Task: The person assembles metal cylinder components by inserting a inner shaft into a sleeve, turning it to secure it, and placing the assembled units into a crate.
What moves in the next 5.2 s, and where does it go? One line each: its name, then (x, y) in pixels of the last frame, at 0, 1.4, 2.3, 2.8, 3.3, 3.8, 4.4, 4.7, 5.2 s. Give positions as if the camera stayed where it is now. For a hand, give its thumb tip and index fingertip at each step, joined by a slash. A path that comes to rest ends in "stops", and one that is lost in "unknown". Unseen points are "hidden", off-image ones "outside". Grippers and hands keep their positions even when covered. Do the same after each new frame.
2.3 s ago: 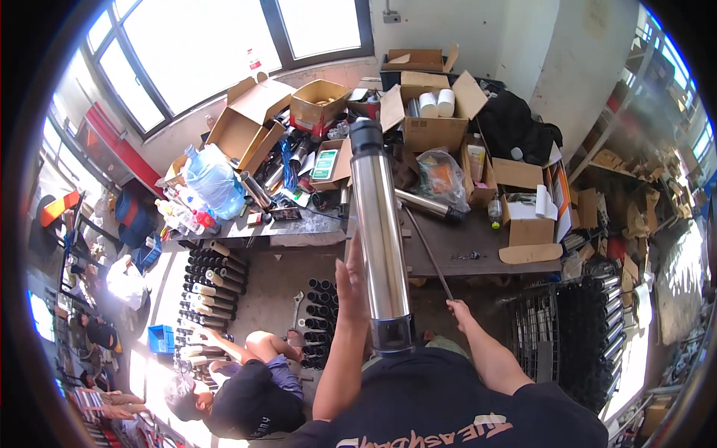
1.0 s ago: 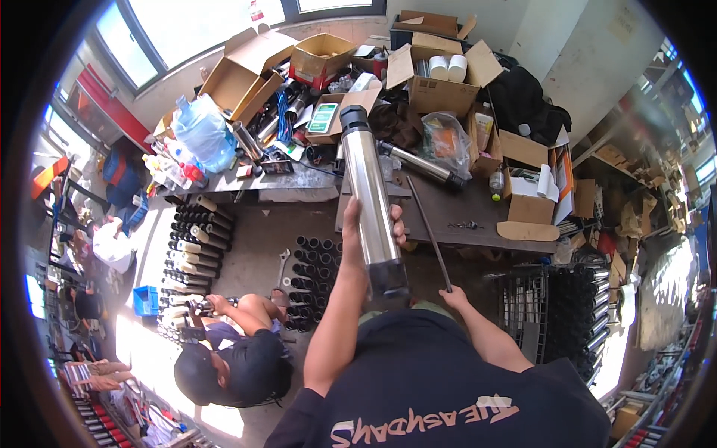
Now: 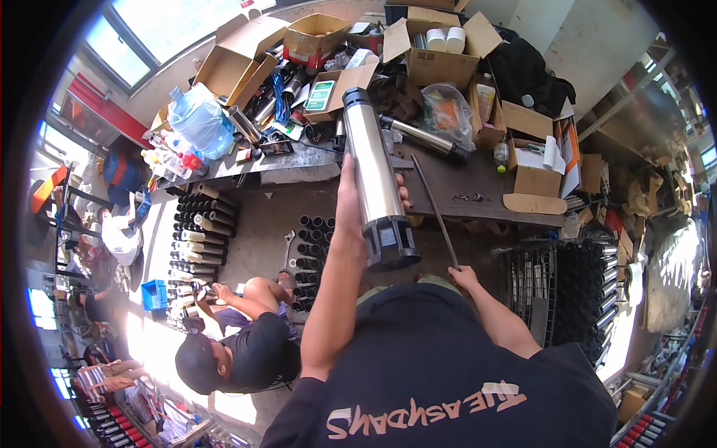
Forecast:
steel cylinder with black end caps: (375, 177) (437, 217) (564, 346) hidden hidden hidden hidden hidden hidden
long dark metal rod: (437, 212) hidden (444, 206) (444, 206) (444, 213) (444, 221) (453, 205) (460, 211) (465, 225)
steel cylinder with black end caps: hidden hidden hidden hidden (336, 291) (342, 296) (307, 338) (333, 177) (369, 136)
left hand: (346, 155)/(389, 162) (470, 230)/(479, 243) (440, 266)/(433, 265) (357, 313)/(350, 319) (342, 295)/(337, 298) (350, 305)/(349, 309) (325, 358)/(285, 337) (335, 173)/(318, 161) (387, 100)/(368, 95)
right hand: (448, 269)/(451, 274) (456, 288)/(458, 273) (544, 292)/(542, 302) (494, 267)/(501, 266) (462, 228)/(465, 230) (462, 229)/(462, 232) (481, 254)/(482, 258) (479, 262)/(484, 273) (478, 300)/(480, 313)

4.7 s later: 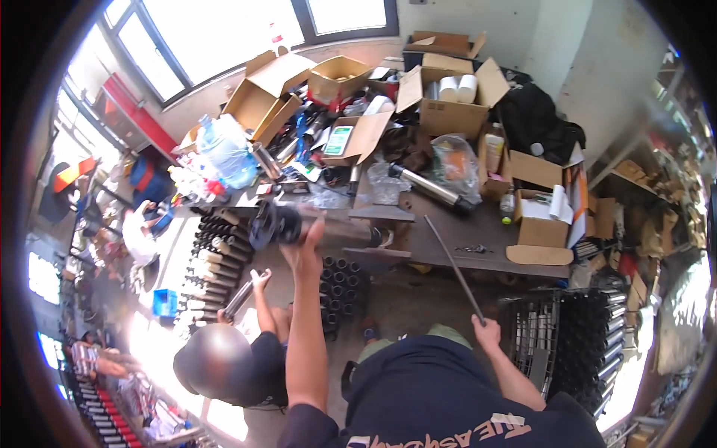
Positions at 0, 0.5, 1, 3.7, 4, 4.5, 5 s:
long dark metal rod: (455, 267) (453, 282) (454, 254) (374, 190) (368, 187) (335, 178) (340, 186)
steel cylinder with black end caps: (323, 231) (370, 193) (378, 207) (354, 212) (361, 206) (354, 211) (364, 204)
left hand: (324, 228)/(310, 215) (383, 158)/(367, 152) (381, 216)/(387, 187) (280, 174)/(265, 181) (294, 163)/(279, 169) (374, 111)/(368, 89) (321, 253)/(315, 263)
right hand: (474, 317)/(479, 328) (465, 355)/(467, 368) (487, 331)/(491, 342) (455, 209)/(468, 205) (431, 216)/(461, 218) (306, 267)/(297, 276) (366, 117)/(366, 108)

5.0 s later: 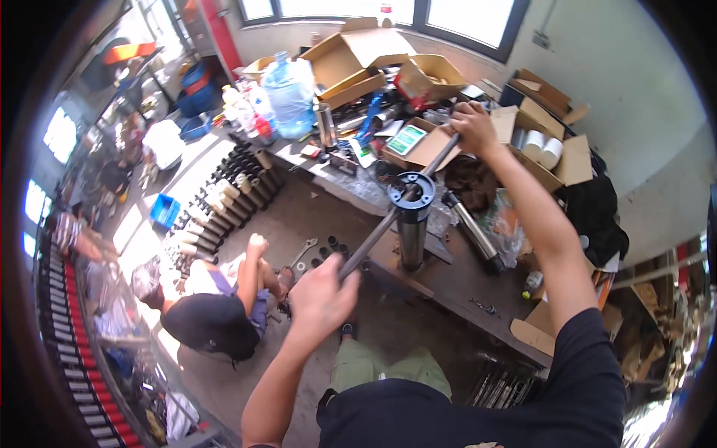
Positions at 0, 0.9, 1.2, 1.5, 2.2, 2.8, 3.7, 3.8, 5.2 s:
long dark metal rod: (401, 205) (480, 212) (479, 215) (461, 226) (453, 308) (447, 303) (451, 314) (451, 314) (487, 218)
steel cylinder with black end caps: (411, 227) (421, 233) (408, 227) (417, 235) (423, 257) (431, 272) (403, 284) (399, 288) (408, 228)
left hand: (353, 271)/(341, 276) (386, 170)/(376, 166) (396, 165)/(380, 154) (404, 190)/(399, 188) (400, 269)/(443, 259) (396, 279)/(446, 297) (396, 264)/(424, 280) (392, 270)/(420, 284) (406, 212)/(423, 233)
right hand: (451, 136)/(456, 126) (559, 265)/(562, 264) (538, 302)/(547, 305) (516, 319)/(521, 326) (447, 364)/(445, 375) (435, 351)/(433, 361) (441, 367)/(440, 377) (445, 368)/(442, 381) (572, 248)/(570, 259)

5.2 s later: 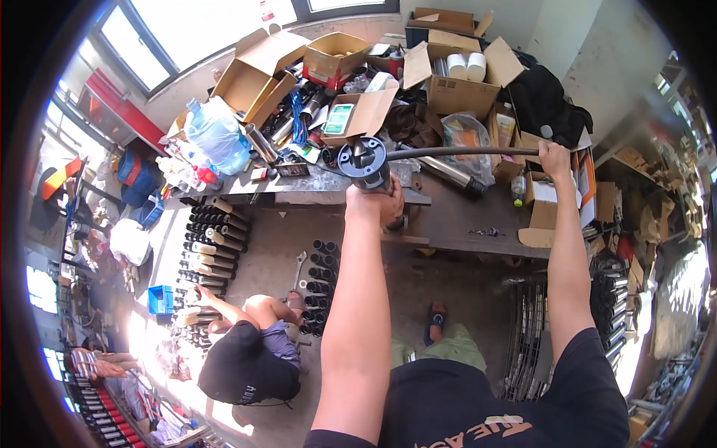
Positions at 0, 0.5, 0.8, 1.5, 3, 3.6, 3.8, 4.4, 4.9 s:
long dark metal rod: (450, 151) (465, 162) (464, 162) (447, 221) (472, 247) (472, 247) (472, 247) (472, 247) (464, 233)
steel cylinder with black end caps: (378, 188) (377, 186) (377, 183) (403, 186) (407, 216) (569, 356) (560, 380) hidden hidden
left hand: (368, 173)/(393, 186) (369, 172)/(394, 189) (363, 175)/(383, 180) (401, 217)/(432, 192) (396, 201)/(409, 204) (545, 261)/(540, 262) (543, 264)/(536, 266) (381, 304)/(380, 309) (350, 322)/(335, 322)
right hand: (541, 140)/(544, 152) (552, 156)/(554, 168) (535, 171)/(538, 188) (473, 266)/(470, 270) (458, 288)/(453, 283) (579, 346)/(573, 343) (571, 360)/(559, 369) (491, 289)/(503, 287) (496, 271)/(499, 272)

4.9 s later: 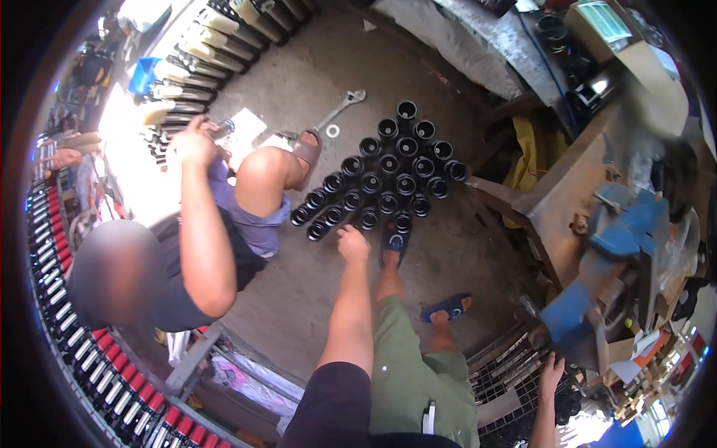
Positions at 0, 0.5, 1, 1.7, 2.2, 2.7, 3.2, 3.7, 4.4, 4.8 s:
long dark metal rod: (593, 346) (602, 325) (603, 383) outside (659, 416) hidden hidden hidden hidden hidden
steel cylinder with black end caps: (351, 227) (355, 342) (685, 359) (680, 329) (680, 314) (684, 343) (695, 245) (676, 282) (680, 331) (658, 248)
left hand: (366, 244)/(347, 229) (338, 419)/(331, 404) unknown
right hand: (552, 353)/(550, 352) (540, 358)/(532, 364) (543, 377)/(532, 382) (534, 434)/(523, 438) (616, 416)/(612, 418) outside unknown

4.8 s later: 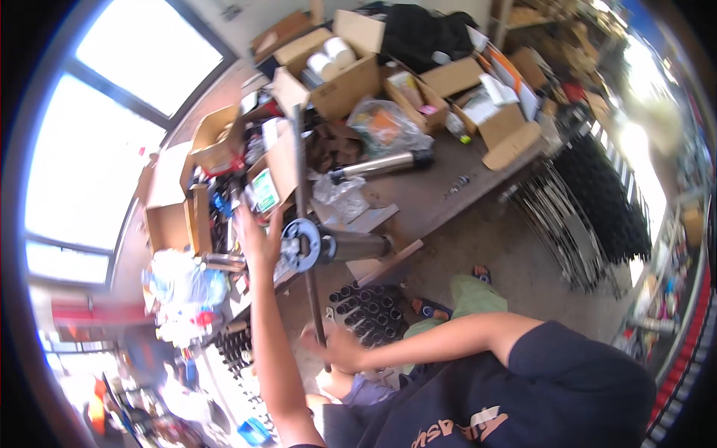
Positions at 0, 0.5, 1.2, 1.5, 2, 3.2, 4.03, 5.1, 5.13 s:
long dark metal rod: (305, 237) (316, 188) (339, 202) (345, 196) (361, 190) (431, 207) (464, 226) (473, 226) (473, 225)
steel cylinder with black end caps: (338, 245) (348, 219) (350, 229) (352, 226) (351, 227) (407, 287) (407, 280) stops
left hand: (285, 217)/(260, 202) (317, 286)/(307, 290) (264, 256)/(260, 267) (268, 242)/(259, 251) (318, 223)/(334, 220) (415, 339)/(443, 270) (396, 291)/(415, 259) (394, 284)/(420, 263) (392, 283)/(418, 263)
right hand: (313, 327)/(318, 328) (325, 102)/(331, 91) (425, 123)/(433, 115) (439, 129)/(454, 115) (473, 165)/(479, 156) (470, 245)/(475, 247) (503, 261)/(509, 266) (517, 259)/(527, 265) (518, 259)/(528, 266)

